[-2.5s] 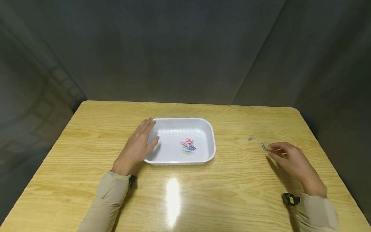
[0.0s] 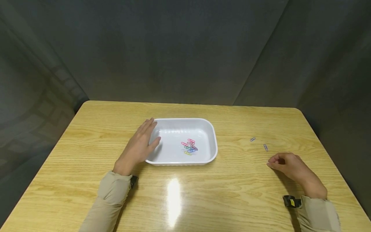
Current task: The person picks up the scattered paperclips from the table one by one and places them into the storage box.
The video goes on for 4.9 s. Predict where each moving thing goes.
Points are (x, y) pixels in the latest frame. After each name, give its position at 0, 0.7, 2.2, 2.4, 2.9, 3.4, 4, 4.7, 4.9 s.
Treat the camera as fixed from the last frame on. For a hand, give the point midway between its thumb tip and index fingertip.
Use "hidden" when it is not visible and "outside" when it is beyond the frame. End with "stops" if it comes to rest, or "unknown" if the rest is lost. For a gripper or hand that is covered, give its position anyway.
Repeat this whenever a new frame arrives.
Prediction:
pale pink paperclip: (269, 163) (268, 162) (262, 153) (262, 152) (253, 148) (240, 142) (229, 138) (208, 137) (203, 138)
right hand: (272, 166) (271, 164) (267, 156) (265, 155) (255, 149) (243, 145) (231, 141) (210, 141) (205, 141)

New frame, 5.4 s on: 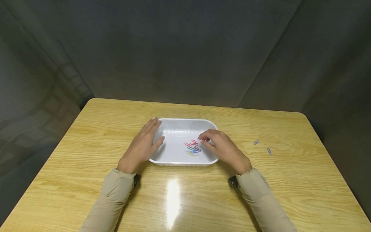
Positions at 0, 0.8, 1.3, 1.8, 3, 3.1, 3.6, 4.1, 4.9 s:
right hand: (203, 142) (198, 144) (199, 144) (200, 144) (233, 139) (235, 139) (249, 141) (259, 144) (266, 149)

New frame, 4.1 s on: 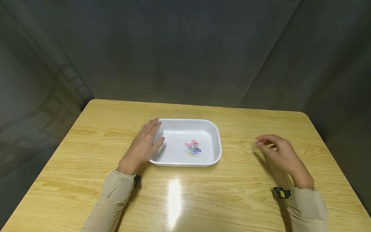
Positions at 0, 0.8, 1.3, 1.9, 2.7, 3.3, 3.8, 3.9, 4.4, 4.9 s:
blue paperclip: hidden hidden hidden (269, 153) (267, 155) (265, 151) (261, 149) (259, 149) (249, 148) (240, 146)
right hand: (261, 144) (268, 149) (270, 154) (272, 155) (271, 158) (269, 153) (263, 150) (262, 149) (252, 150) (243, 147)

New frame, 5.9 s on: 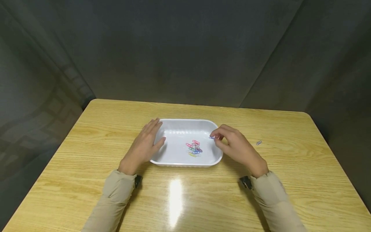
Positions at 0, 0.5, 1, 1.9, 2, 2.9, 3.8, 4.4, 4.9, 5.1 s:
blue paperclip: (212, 137) (204, 138) (199, 141) (197, 142) (197, 142) hidden hidden hidden hidden hidden
right hand: (216, 139) (207, 141) (202, 142) (201, 142) (200, 142) (210, 135) (231, 137) (245, 141) (253, 146) (257, 147)

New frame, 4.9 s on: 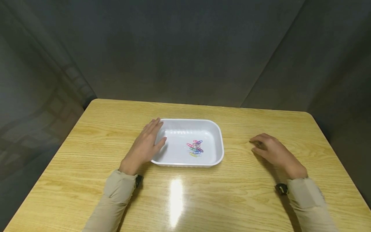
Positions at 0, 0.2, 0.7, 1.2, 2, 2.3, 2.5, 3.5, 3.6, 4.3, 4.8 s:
blue paperclip: (260, 143) (260, 143) (259, 146) (258, 148) (258, 150) (258, 150) (256, 149) (246, 144) (243, 142) (224, 138) (209, 139)
right hand: (255, 146) (258, 147) (263, 148) (262, 149) (262, 152) (262, 152) (261, 152) (248, 146) (246, 145) (226, 141) (213, 143)

